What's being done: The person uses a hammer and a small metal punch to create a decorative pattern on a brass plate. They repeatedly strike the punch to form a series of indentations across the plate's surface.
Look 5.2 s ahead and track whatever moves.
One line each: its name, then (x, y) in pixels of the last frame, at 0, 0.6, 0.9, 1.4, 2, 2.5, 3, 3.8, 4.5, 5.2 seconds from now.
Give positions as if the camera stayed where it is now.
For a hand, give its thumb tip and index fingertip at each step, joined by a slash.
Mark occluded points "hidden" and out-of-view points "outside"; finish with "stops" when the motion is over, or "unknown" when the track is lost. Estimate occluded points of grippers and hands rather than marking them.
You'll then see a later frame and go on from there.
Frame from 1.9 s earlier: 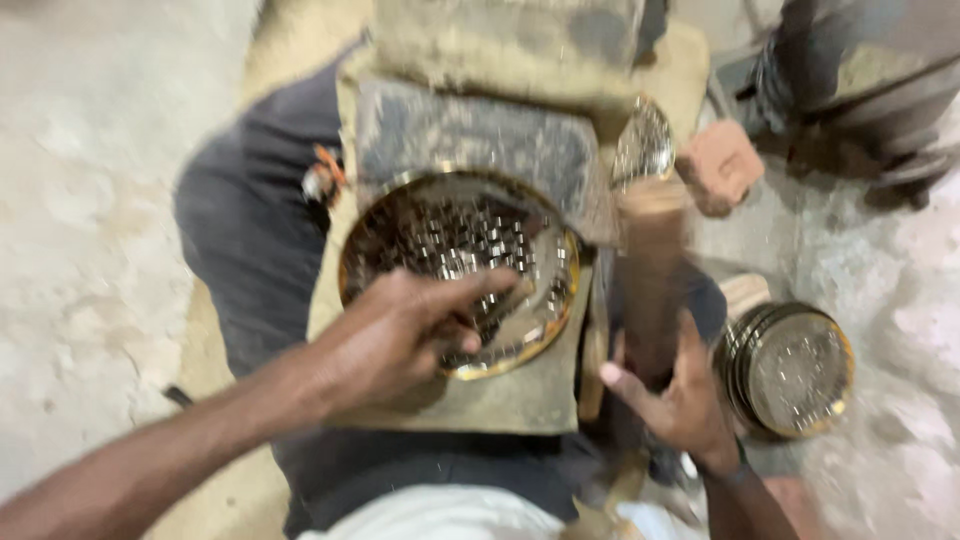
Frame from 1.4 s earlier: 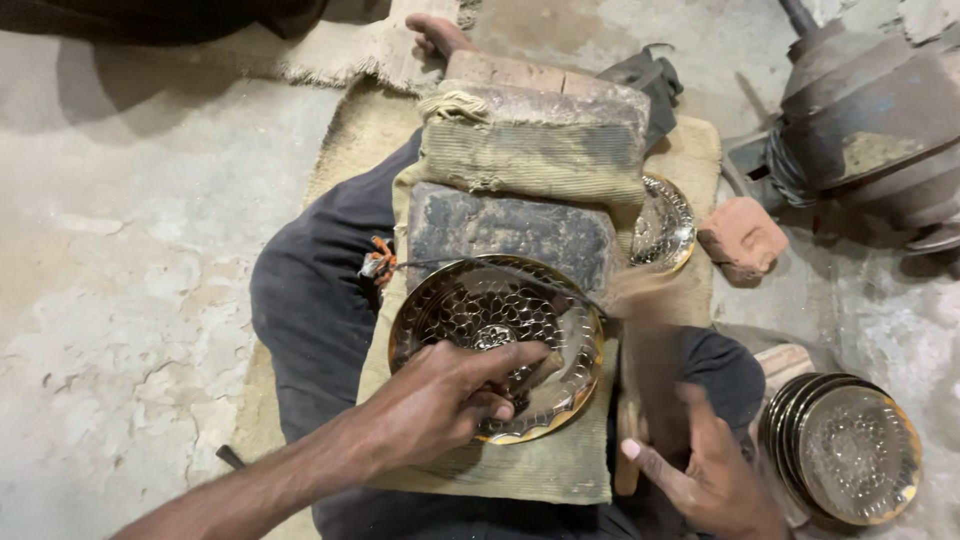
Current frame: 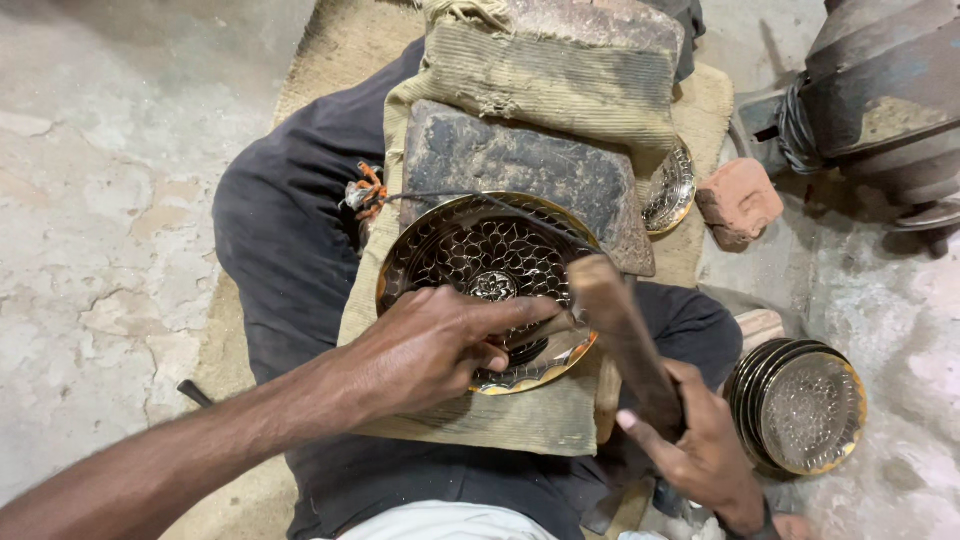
wooden mallet stick: (626, 345) (621, 363) (686, 361) (695, 371) (718, 375) (665, 378) (627, 389) (661, 318) (596, 280) (588, 298)
left hand: (484, 352)/(558, 302) (477, 352)/(554, 309) (470, 349)/(565, 307) (473, 353)/(566, 310) (486, 352)/(560, 320) (495, 356)/(574, 321) (481, 352)/(567, 318) (507, 359)/(547, 296) (514, 359)/(545, 298) (507, 365)/(536, 299)
right hand: (619, 412)/(640, 367) (617, 427)/(644, 378) (617, 431)/(644, 394) (613, 434)/(636, 402) (615, 439)/(640, 400) (614, 442)/(633, 411) (599, 458)/(625, 420) (637, 399)/(672, 350) (650, 384)/(654, 313) (641, 393)/(665, 344)

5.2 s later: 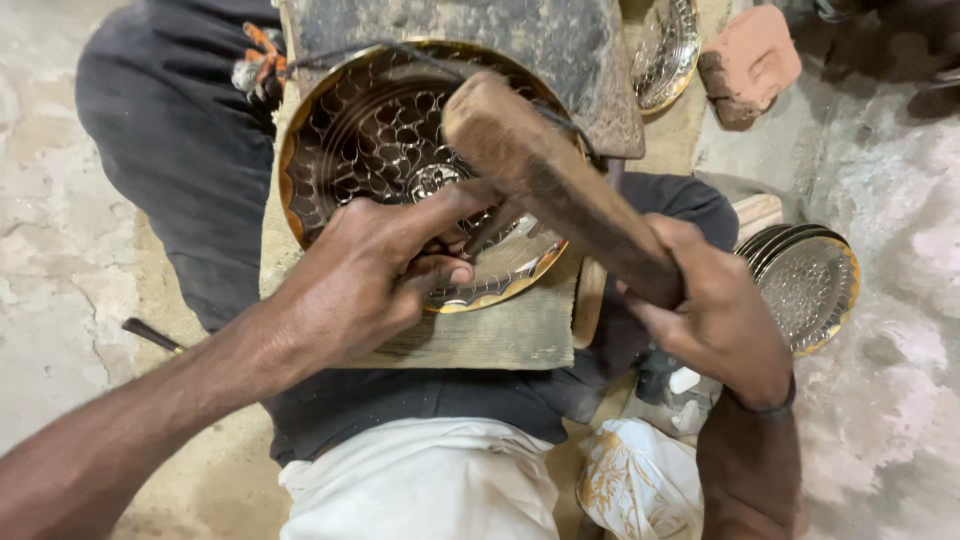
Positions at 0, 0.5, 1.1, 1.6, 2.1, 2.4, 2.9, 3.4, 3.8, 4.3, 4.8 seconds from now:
wooden mallet stick: (564, 187) (574, 190) (588, 206) (589, 208) (679, 194) (672, 173) (755, 90) (718, 117) (690, 121) (616, 148) (585, 170)
left hand: (467, 272)/(496, 191) (462, 268)/(502, 191) (422, 268)/(503, 196) (423, 269)/(513, 196) (411, 275)/(515, 207) (479, 261)/(503, 173) (470, 258)/(483, 177) (472, 258)/(492, 173) (478, 264)/(497, 172) (467, 261)/(493, 177) (468, 265)/(498, 188)
right hand: (623, 291)/(652, 234) (622, 289)/(647, 234) (606, 303)/(636, 255) (607, 305)/(634, 257) (600, 305)/(638, 256) (627, 289)/(679, 241) (646, 213)/(687, 154) (655, 239)/(687, 149) (654, 251)/(685, 191) (649, 270)/(675, 214) (642, 278)/(654, 205)

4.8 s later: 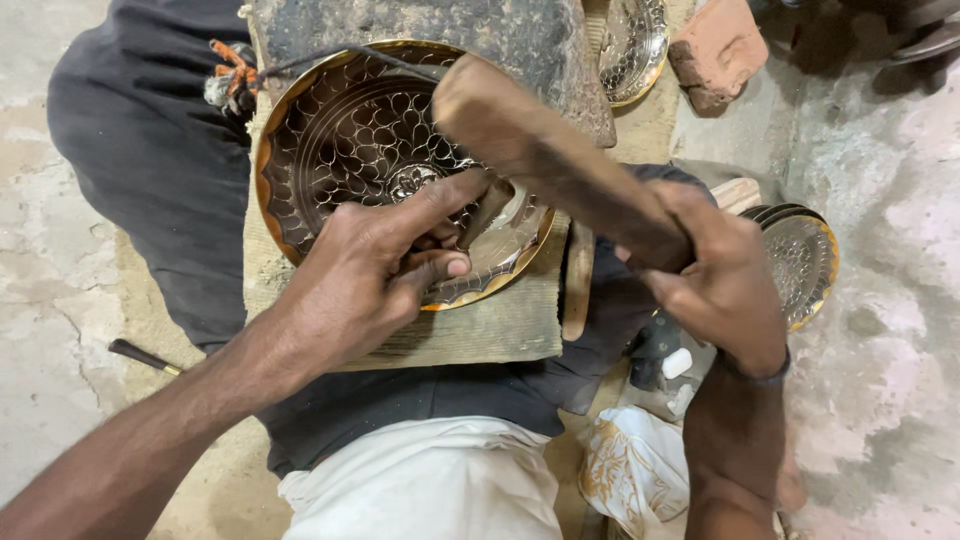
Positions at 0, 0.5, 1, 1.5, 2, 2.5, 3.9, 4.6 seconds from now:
wooden mallet stick: (564, 162) (597, 141) (633, 135) (684, 127) (559, 196) (592, 160) (695, 112) (711, 120)
small metal punch: (485, 214) (486, 217) (489, 220) (490, 225) (487, 235) (484, 209) (481, 214) (484, 217)
left hand: (454, 262)/(478, 184) (472, 260)/(500, 176) (462, 258)/(499, 176) (445, 267)/(493, 188) (450, 266)/(502, 196) (472, 263)/(486, 173) (455, 262)/(482, 174) (465, 269)/(486, 182)
right hand: (627, 265)/(633, 192) (621, 249)/(638, 205) (607, 259)/(640, 215) (597, 264)/(625, 210) (596, 280)/(626, 229) (621, 250)/(663, 194) (637, 226)/(663, 182) (639, 248)/(664, 192)

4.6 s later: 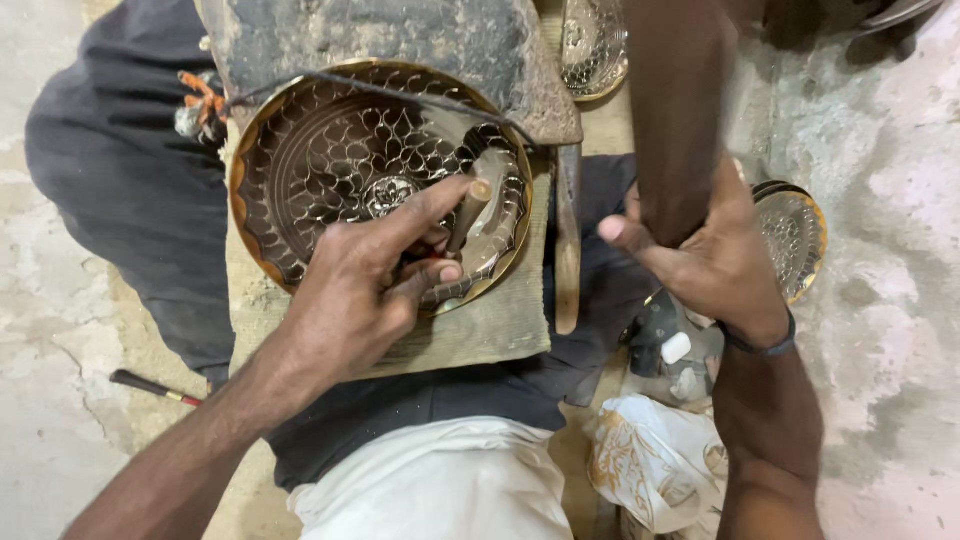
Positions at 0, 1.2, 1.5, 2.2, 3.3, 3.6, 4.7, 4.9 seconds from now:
wooden mallet stick: (678, 105) (526, 175) (612, 80) (543, 139) (765, 54) (703, 58) (538, 157) (571, 90)
small metal punch: (465, 219) (472, 230) (480, 209) (476, 213) (476, 203) (479, 205) (488, 224) (467, 227)
patterned brass plate: (381, 189) (387, 188) (384, 189) (386, 189) (390, 189) (391, 187) (403, 187) (394, 190)
left hand: (451, 271)/(463, 185) (452, 272)/(470, 216) (463, 261)/(480, 175) (476, 264)/(477, 169) (473, 257)/(470, 164) (475, 252)/(481, 159) (472, 264)/(481, 215) (465, 273)/(473, 182)
right hand: (621, 237)/(639, 179) (622, 259)/(611, 190) (643, 185)/(655, 107) (647, 197)/(636, 149) (637, 169)/(661, 123) (637, 178)/(643, 107) (661, 224)/(643, 152) (583, 209)/(604, 153)

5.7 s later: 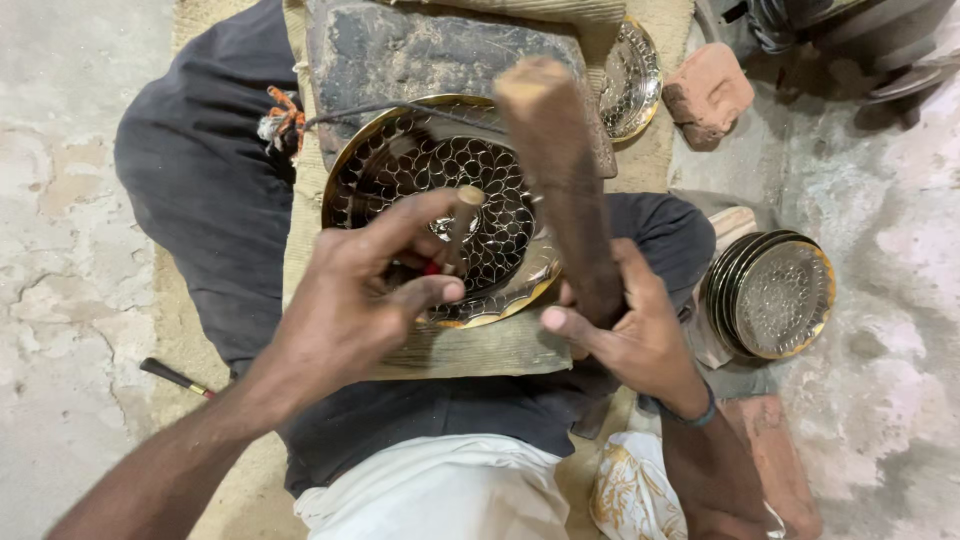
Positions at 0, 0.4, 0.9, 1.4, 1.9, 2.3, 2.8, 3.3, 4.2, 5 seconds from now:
wooden mallet stick: (567, 192) (596, 233) (704, 149) (690, 158) (612, 173) (558, 215) (597, 191) (553, 196) (731, 157) (570, 224)
small metal punch: (461, 228) (492, 246) (492, 243) (497, 244) (501, 248) (501, 254) (500, 249) (504, 251) (508, 246) (503, 258)
left hand: (449, 285)/(465, 205) (476, 293)/(497, 215) (473, 291)/(492, 218) (476, 291)/(501, 215) (480, 293)/(507, 220) (475, 300)/(502, 234) (484, 292)/(508, 219) (492, 286)/(508, 221) (485, 289)/(506, 219) (492, 295)/(512, 233)
right hand: (552, 315)/(580, 267) (594, 324)/(624, 264) (624, 281)/(647, 220) (609, 283)/(631, 234) (605, 295)/(624, 233) (612, 302)/(629, 241) (621, 284)/(642, 221) (620, 270)/(636, 207) (630, 268)/(659, 226) (645, 302)/(651, 235)

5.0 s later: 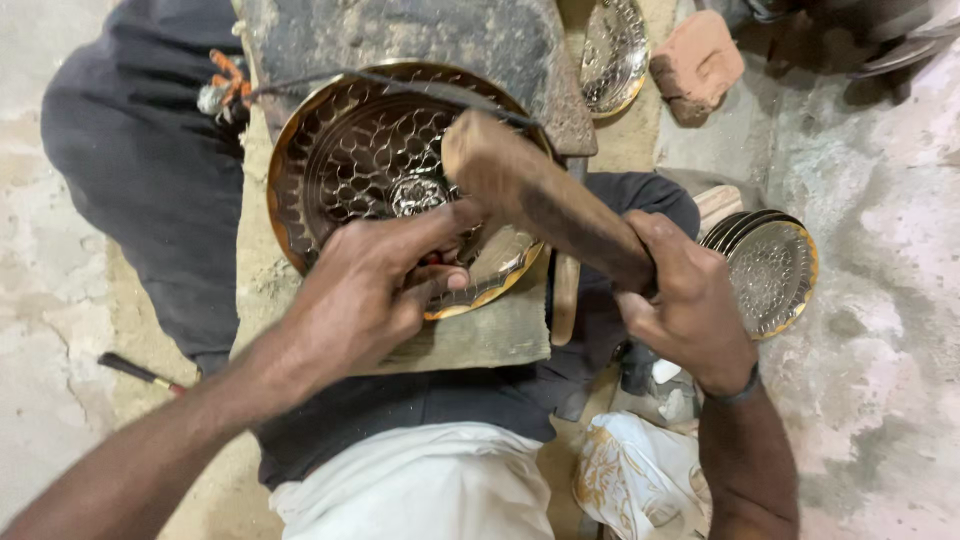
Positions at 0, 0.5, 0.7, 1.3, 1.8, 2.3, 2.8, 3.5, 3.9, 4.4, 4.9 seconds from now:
wooden mallet stick: (550, 202) (549, 130) (534, 155) (642, 107) (540, 183) (529, 164) (565, 140) (551, 175) (607, 85) (585, 98) (605, 161)
small metal punch: (478, 240) (476, 216) (476, 221) (483, 219) (481, 236) (491, 229) (498, 219) (494, 231) (499, 224) (492, 228) (469, 208)
left hand: (468, 279)/(487, 213) (474, 266)/(477, 178) (470, 265)/(481, 193) (467, 273)/(480, 190) (472, 269)/(488, 200) (483, 271)/(488, 203) (479, 264)/(498, 178) (483, 277)/(492, 214) (491, 258)/(505, 182) (444, 264)/(505, 197) (453, 283)/(472, 175)
right hand: (627, 284)/(634, 214) (617, 230)/(626, 140) (618, 249)/(608, 168) (629, 238)/(643, 164) (639, 278)/(622, 193) (626, 224)/(630, 156) (629, 241)/(635, 201) (634, 259)/(644, 182) (584, 222)/(618, 158) (535, 235)/(565, 168) (563, 262)/(590, 211)

